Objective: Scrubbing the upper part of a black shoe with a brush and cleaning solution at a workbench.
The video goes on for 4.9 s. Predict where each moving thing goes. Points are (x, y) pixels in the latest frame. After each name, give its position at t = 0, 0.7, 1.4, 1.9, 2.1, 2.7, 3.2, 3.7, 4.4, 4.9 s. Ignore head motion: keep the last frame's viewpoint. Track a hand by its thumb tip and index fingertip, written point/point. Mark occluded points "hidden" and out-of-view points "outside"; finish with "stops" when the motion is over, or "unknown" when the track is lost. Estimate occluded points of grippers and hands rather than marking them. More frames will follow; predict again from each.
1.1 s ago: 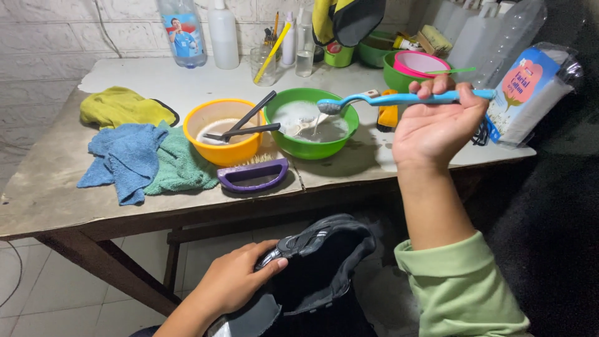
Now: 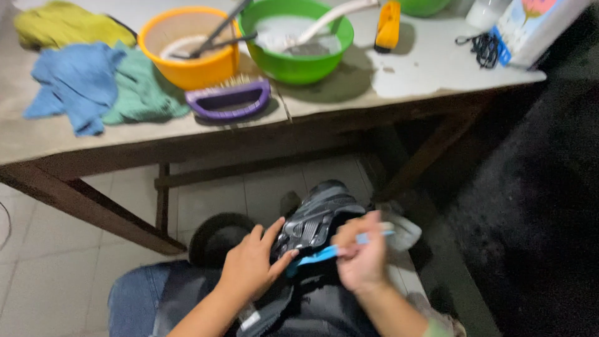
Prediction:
blue toothbrush: (337, 250) (337, 240) (324, 244) (350, 202) (311, 245) (358, 208) (324, 249) (348, 253) (316, 272) (347, 282)
black shoe: (299, 245) (296, 244) (292, 238) (285, 237) (286, 237) (288, 239) (294, 239) (289, 238) (294, 238) (294, 241)
left hand: (294, 249)/(281, 217) (287, 246)/(276, 219) (274, 237)/(268, 217) (266, 234)/(265, 217) (268, 235)/(265, 217) (275, 240)/(266, 218) (284, 245)/(274, 218) (280, 243)/(268, 215) (282, 241)/(275, 218) (279, 241)/(274, 218)
right hand: (376, 212)/(365, 239) (382, 200)/(360, 230) (370, 199)/(353, 232) (378, 175)/(365, 192) (338, 197)/(340, 219) (394, 185)/(375, 208) (358, 231)/(346, 240) (357, 278)/(354, 269) (327, 274)/(335, 294) (325, 262)/(343, 297)

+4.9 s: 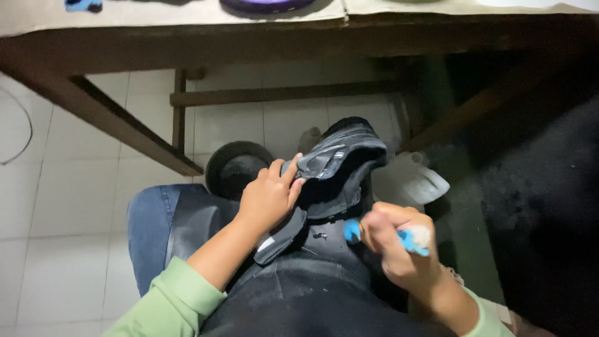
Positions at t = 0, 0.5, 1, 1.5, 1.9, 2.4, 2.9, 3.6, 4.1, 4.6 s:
blue toothbrush: (384, 236) (345, 214) (369, 228) (354, 211) (359, 230) (403, 238) (394, 248) (375, 244) (436, 220) (361, 226)
black shoe: (316, 183) (316, 182) (320, 178) (315, 177) (318, 176) (341, 178) (350, 197) (331, 190) (336, 195) (332, 188)
left hand: (300, 181)/(297, 156) (301, 179)/(298, 154) (305, 180)/(303, 154) (300, 177)/(299, 152) (305, 175)/(303, 151) (327, 177)/(327, 156) (340, 193)/(337, 166) (320, 188)/(316, 163) (324, 192)/(321, 164) (319, 186)/(317, 160)
right hand: (361, 212)/(374, 250) (327, 220)/(341, 236) (345, 215)/(365, 241) (330, 208)/(347, 224) (334, 223)/(354, 241) (392, 225)/(395, 255) (380, 237)/(373, 249) (383, 233)/(371, 241) (398, 208)/(400, 222) (384, 209)/(373, 223)

